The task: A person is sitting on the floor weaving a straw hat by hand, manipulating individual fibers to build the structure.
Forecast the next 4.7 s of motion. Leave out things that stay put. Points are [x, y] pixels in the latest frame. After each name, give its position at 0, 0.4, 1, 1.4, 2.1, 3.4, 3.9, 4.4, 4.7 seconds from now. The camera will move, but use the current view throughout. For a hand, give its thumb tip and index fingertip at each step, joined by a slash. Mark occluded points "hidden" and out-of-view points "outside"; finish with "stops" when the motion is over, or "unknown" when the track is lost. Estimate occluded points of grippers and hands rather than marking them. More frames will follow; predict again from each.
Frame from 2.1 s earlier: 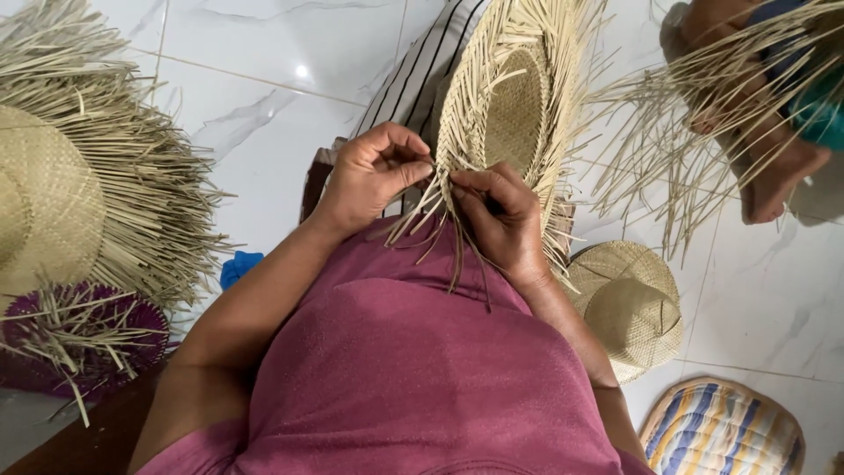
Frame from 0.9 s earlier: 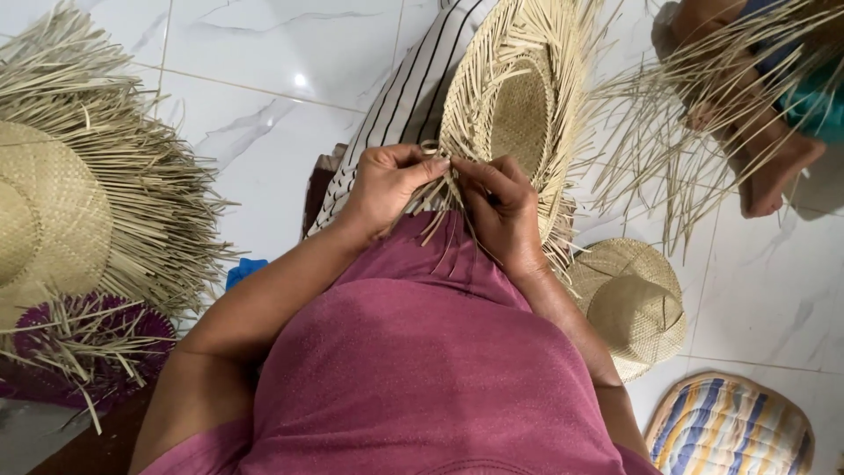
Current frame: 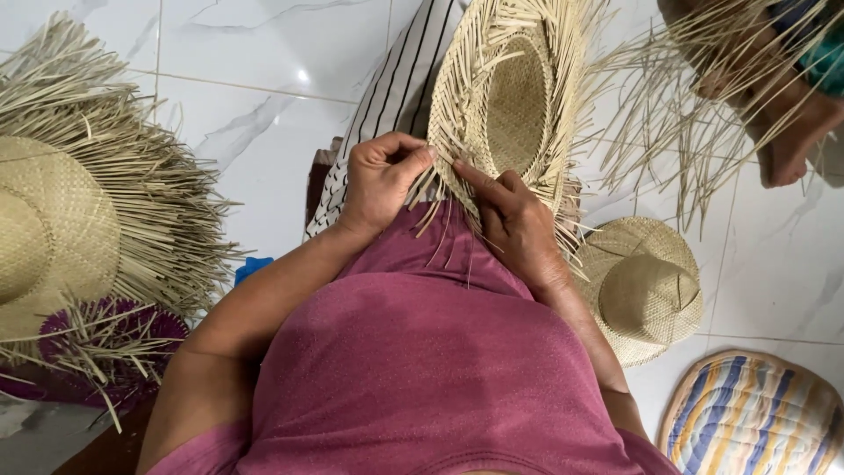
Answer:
left hand: [439, 153]/[435, 152] [435, 148]/[431, 148] [430, 148]/[431, 148] [429, 146]/[431, 147] [426, 148]/[431, 152] stops

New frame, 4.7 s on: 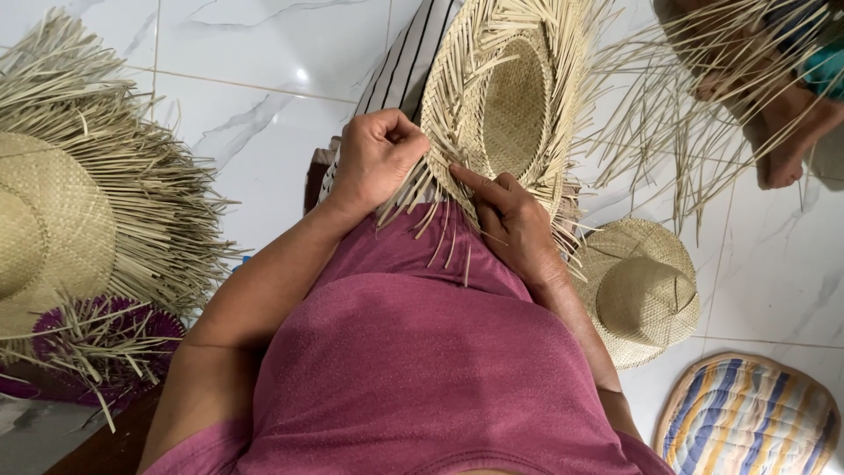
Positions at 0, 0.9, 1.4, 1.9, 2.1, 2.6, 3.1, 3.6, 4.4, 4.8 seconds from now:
left hand: [424, 142]/[424, 145] [449, 146]/[445, 136] [437, 147]/[439, 129] [436, 153]/[438, 132] [442, 154]/[438, 140] [433, 164]/[442, 152] [422, 160]/[440, 143] [431, 164]/[447, 148] [413, 202]/[438, 203] [439, 162]/[445, 161]
right hand: [482, 204]/[456, 173] [478, 188]/[465, 161] [475, 186]/[460, 163] [475, 188]/[455, 166] [471, 188]/[457, 168] [465, 190]/[457, 174] [460, 184]/[450, 168] [462, 182]/[455, 172] [466, 176]/[460, 165] [465, 175]/[460, 165]

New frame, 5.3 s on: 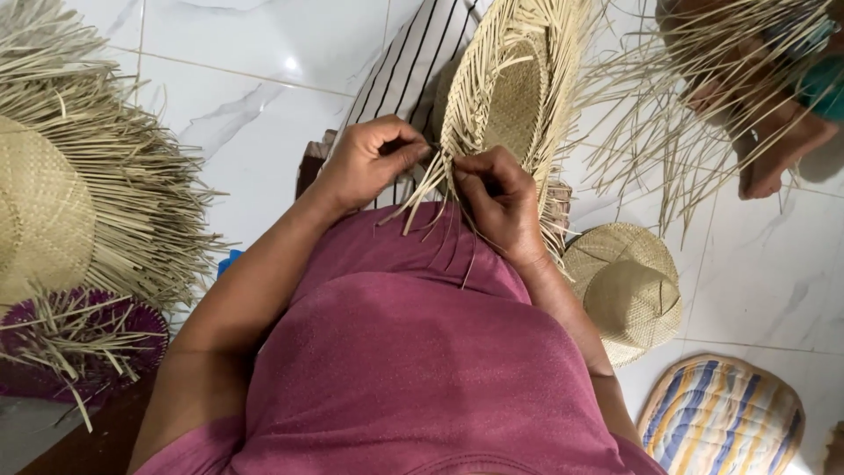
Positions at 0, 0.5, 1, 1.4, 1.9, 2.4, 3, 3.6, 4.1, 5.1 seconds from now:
left hand: [427, 154]/[424, 155] [430, 143]/[429, 146] [433, 148]/[430, 147] [433, 150]/[433, 143] [434, 150]/[428, 135] [438, 156]/[427, 125] [454, 130]/[449, 155] [431, 136]/[430, 149] [434, 136]/[432, 142] [424, 122]/[415, 130]
right hand: [459, 173]/[457, 163] [461, 172]/[458, 164] [460, 172]/[457, 162] [461, 173]/[457, 163] [456, 176]/[454, 165] [456, 177]/[450, 161] [468, 167]/[455, 141] [467, 195]/[444, 163] [488, 215]/[461, 185] [492, 222]/[460, 189]

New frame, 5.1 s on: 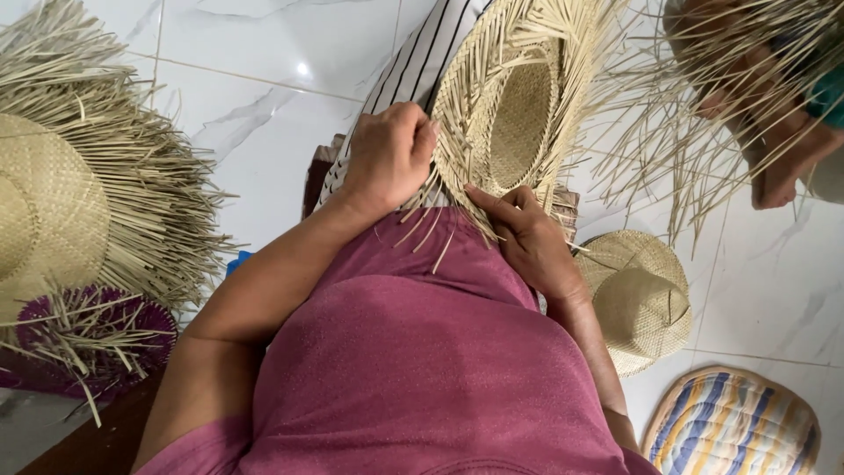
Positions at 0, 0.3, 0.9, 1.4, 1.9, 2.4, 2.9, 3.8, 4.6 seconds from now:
left hand: [433, 127]/[424, 135] [444, 137]/[433, 142] [443, 139]/[442, 132] [441, 140]/[439, 135] [447, 143]/[441, 136] [427, 153]/[446, 139] [434, 158]/[453, 140] [437, 175]/[432, 162] [439, 149]/[434, 144]
right hand: [499, 226]/[468, 193] [499, 226]/[470, 193] [467, 189]/[451, 168] [470, 188]/[453, 167] [468, 184]/[455, 165] [466, 177]/[452, 164] [462, 175]/[456, 162] stops

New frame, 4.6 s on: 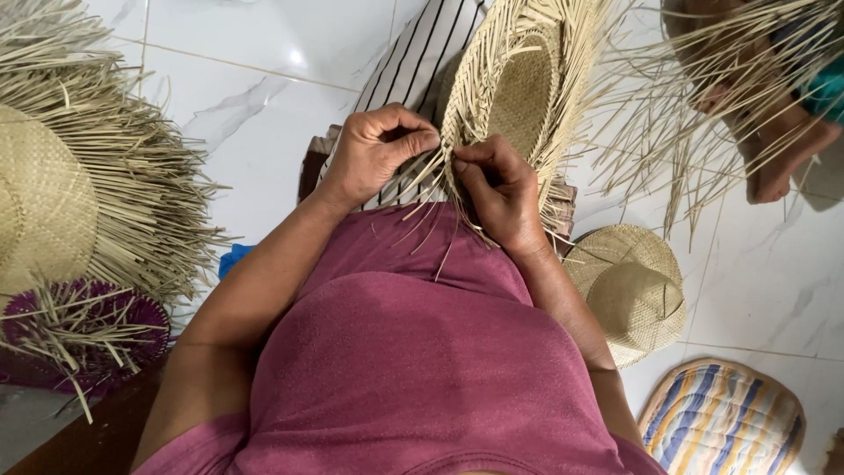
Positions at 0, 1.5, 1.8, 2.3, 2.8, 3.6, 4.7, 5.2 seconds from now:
partly woven straw hat: [517, 99] [516, 100] [516, 100] [514, 100] [513, 99] [513, 98] [531, 75] [532, 67]
left hand: [437, 141]/[432, 136] [433, 141]/[431, 132] [436, 144]/[435, 135] [433, 147]/[431, 136] [435, 146]/[431, 137] [447, 147]/[429, 135] [441, 99]/[440, 93] [438, 94]/[435, 99]
right hand: [457, 165]/[454, 154] [457, 167]/[456, 156] [458, 166]/[457, 154] [458, 169]/[457, 157] [457, 170]/[456, 159] [455, 171]/[452, 159] [456, 112]/[447, 107] [450, 121]/[442, 108]

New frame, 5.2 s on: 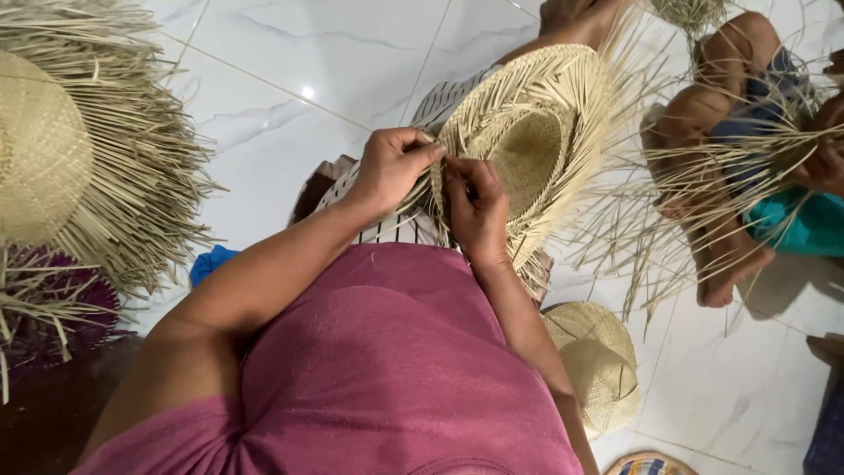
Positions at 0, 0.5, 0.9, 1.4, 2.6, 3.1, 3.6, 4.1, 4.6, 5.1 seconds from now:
partly woven straw hat: [524, 149] [516, 143] [509, 147] [513, 149] [539, 143] [550, 131] [544, 127] [552, 132] [550, 132] [541, 158]
left hand: [442, 153]/[438, 156] [433, 148]/[428, 158] [429, 153]/[422, 166] [428, 154]/[426, 155] [442, 164]/[442, 141] [429, 182]/[453, 118] [448, 179]/[437, 164] [397, 176]/[422, 168] [433, 149]/[466, 52] [437, 165]/[458, 152]
right hand: [449, 177]/[444, 165] [453, 198]/[435, 160] [457, 222]/[432, 187] [465, 238]/[436, 206] [469, 206]/[459, 180] [498, 171]/[513, 145] [513, 150]/[534, 127] [510, 149]/[526, 130] [506, 153]/[513, 139] [490, 191]/[481, 184]

